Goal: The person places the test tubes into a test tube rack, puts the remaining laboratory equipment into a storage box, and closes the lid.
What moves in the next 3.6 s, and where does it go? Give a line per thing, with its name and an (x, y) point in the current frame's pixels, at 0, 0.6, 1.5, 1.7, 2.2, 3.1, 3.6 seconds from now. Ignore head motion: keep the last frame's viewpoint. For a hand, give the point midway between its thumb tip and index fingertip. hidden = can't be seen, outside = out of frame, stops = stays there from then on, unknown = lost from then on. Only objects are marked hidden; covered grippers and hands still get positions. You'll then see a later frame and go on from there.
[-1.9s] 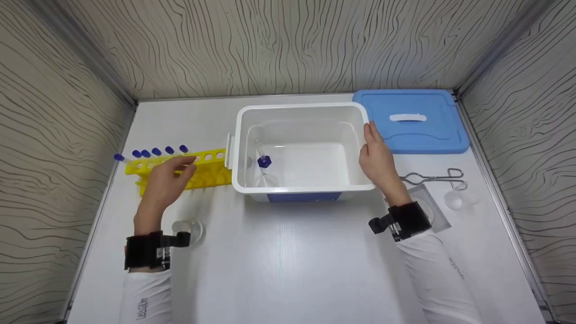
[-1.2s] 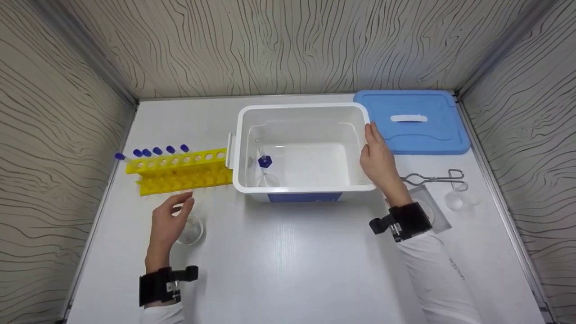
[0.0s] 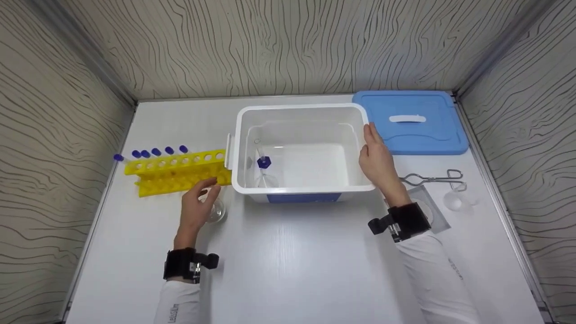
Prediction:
glass alcohol lamp with white cap: (213, 210) (210, 209) (198, 202) (193, 196) (185, 170) (248, 133) (275, 134)
left hand: (226, 189) (227, 212) (214, 209) (210, 201) (205, 175) (264, 142) (286, 146)

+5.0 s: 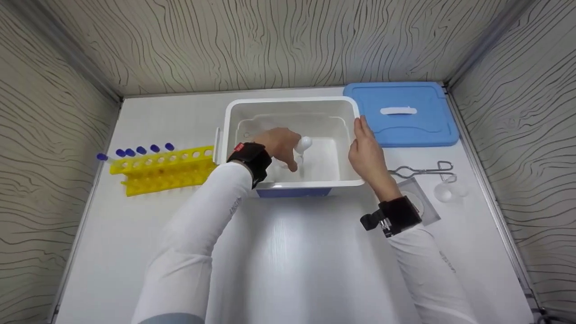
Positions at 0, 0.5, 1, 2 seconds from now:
glass alcohol lamp with white cap: (295, 154) (289, 164) (285, 167) (271, 169)
left hand: (300, 170) (292, 175) (286, 175) (288, 149)

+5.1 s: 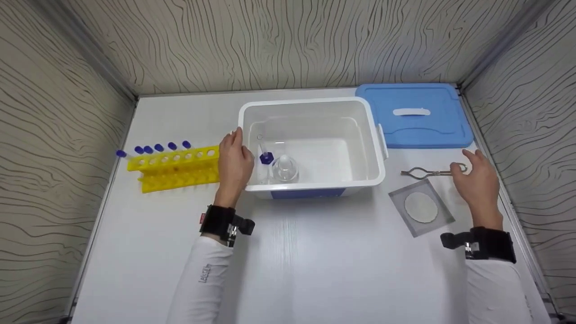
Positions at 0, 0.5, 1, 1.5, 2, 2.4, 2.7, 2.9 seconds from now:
small clear funnel: hidden hidden hidden hidden (459, 177) (450, 155) (440, 139) (428, 132)
right hand: (467, 164) (475, 177) (473, 186) (473, 190) (474, 174) (469, 151) (459, 135) (450, 128)

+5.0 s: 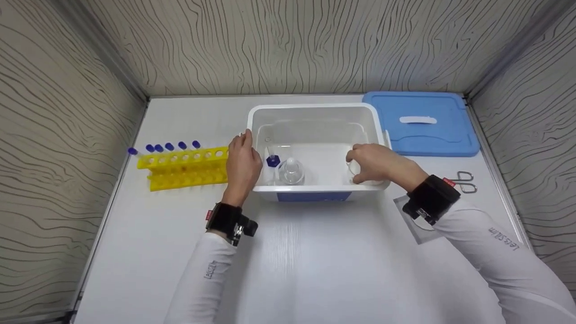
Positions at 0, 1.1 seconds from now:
small clear funnel: (355, 167) (349, 177)

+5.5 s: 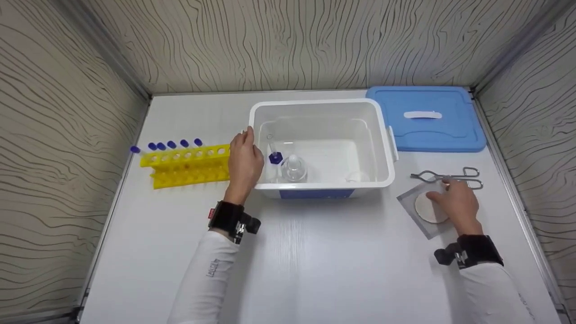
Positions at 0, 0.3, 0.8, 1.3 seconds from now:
square wire gauze with white center: (431, 207) (434, 202) (442, 184) (446, 146)
right hand: (441, 195) (449, 186) (458, 169) (470, 136)

